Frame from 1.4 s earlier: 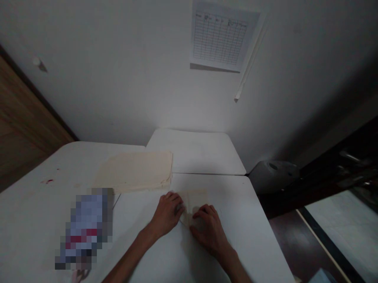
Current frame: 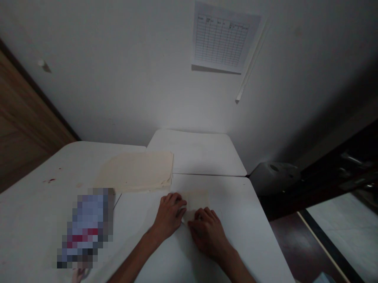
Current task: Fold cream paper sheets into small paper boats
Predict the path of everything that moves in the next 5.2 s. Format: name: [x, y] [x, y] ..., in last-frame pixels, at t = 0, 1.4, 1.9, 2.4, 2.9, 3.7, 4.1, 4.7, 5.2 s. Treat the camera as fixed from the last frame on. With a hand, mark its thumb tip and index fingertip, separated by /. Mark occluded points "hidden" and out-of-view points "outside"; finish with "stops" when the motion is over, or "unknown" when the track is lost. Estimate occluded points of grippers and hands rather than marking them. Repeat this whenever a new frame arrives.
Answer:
left hand: [184, 209]/[188, 205] [184, 208]/[185, 207] [177, 228]/[188, 224] [177, 232]/[187, 226] [162, 216]/[168, 207] [184, 215]/[189, 212] [184, 221]/[192, 219] [194, 231]/[194, 223] [183, 223]/[190, 220]
right hand: [192, 227]/[190, 229] [190, 231]/[188, 204] [189, 230]/[188, 203] [189, 230]/[187, 203] [190, 231]/[188, 203] [197, 236]/[193, 205] [208, 231]/[203, 215] [211, 238]/[203, 219] [204, 218]/[202, 219]

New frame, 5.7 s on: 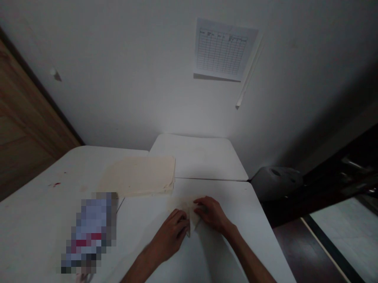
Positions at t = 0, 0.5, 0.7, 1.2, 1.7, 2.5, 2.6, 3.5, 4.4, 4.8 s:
left hand: [188, 227]/[192, 230] [190, 230]/[193, 224] stops
right hand: [197, 210]/[194, 204] [196, 210]/[193, 203] [197, 210]/[194, 203] [197, 210]/[194, 203] [197, 210]/[194, 202] [196, 209]/[193, 202] [196, 209]/[193, 202] [196, 209]/[192, 203] [204, 235]/[193, 231] [202, 237]/[191, 230]

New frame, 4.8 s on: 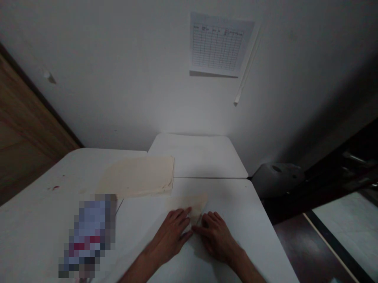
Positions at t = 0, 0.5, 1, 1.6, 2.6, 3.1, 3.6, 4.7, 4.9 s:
folded cream paper sheet: [193, 208] [192, 207] [192, 207] [192, 208] [189, 210] [189, 211] [189, 213] stops
left hand: [191, 233]/[193, 223] [190, 232]/[193, 224] [190, 234]/[193, 224] [190, 232]/[193, 223] [183, 208]/[187, 202] [183, 208]/[187, 196] [184, 209]/[183, 205] [182, 210]/[183, 211] [182, 210]/[183, 211]
right hand: [202, 236]/[191, 229] [201, 235]/[192, 227] [204, 227]/[197, 220] [209, 214]/[204, 209] [197, 211]/[193, 196] [197, 210]/[191, 193] [197, 212]/[196, 199] [195, 211]/[193, 208] [192, 210]/[191, 207]

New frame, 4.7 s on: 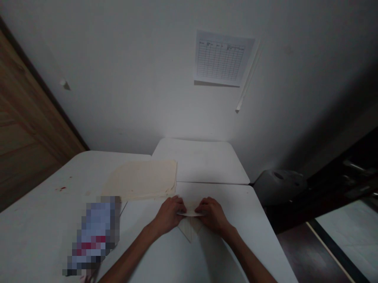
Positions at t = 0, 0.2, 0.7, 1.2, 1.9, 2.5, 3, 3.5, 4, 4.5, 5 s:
left hand: [185, 214]/[186, 215] [185, 214]/[186, 215] [183, 216]/[188, 216] [182, 217]/[188, 216] [186, 213]/[187, 215] [188, 214]/[187, 216] [186, 218]/[190, 217] [184, 221]/[192, 215] [184, 223]/[188, 214] [175, 228]/[178, 215] [174, 230]/[176, 217]
right hand: [197, 215]/[195, 212] [194, 214]/[193, 212] [197, 214]/[192, 213] [196, 216]/[193, 209] [195, 231]/[193, 232] [193, 232]/[192, 232] [195, 234]/[193, 233] [195, 231]/[191, 218] [194, 231]/[191, 222] stops

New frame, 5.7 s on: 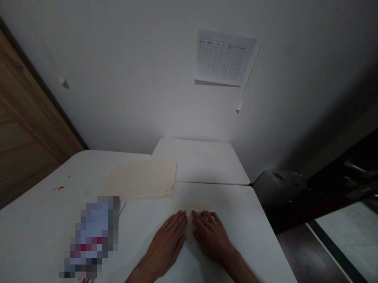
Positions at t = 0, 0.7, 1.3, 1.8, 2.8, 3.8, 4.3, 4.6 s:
folded cream paper sheet: [190, 219] [192, 219] [192, 220] [191, 219] [196, 216] [195, 214] stops
left hand: [185, 237]/[191, 219] [184, 237]/[189, 218] [180, 212]/[182, 214] [178, 213]/[179, 202] [178, 218]/[184, 214] [181, 226]/[184, 228] [183, 216]/[184, 218] [183, 214]/[183, 218]
right hand: [195, 231]/[192, 221] [210, 228]/[207, 211] [206, 215]/[206, 215] [204, 216]/[199, 199] [218, 215]/[210, 214] [215, 224]/[210, 222] [213, 219]/[211, 220] [211, 214]/[210, 215]

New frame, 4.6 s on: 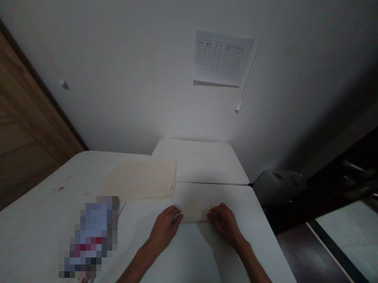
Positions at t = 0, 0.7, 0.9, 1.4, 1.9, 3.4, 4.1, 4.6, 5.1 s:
left hand: [182, 214]/[182, 218] [182, 215]/[183, 215] [181, 215]/[183, 215] [181, 215]/[182, 214] [176, 217]/[175, 210] [169, 238]/[185, 226] [162, 240]/[171, 228] [175, 240]/[186, 227] [180, 238]/[190, 223]
right hand: [210, 214]/[209, 215] [202, 226]/[193, 222] [195, 230]/[189, 224] stops

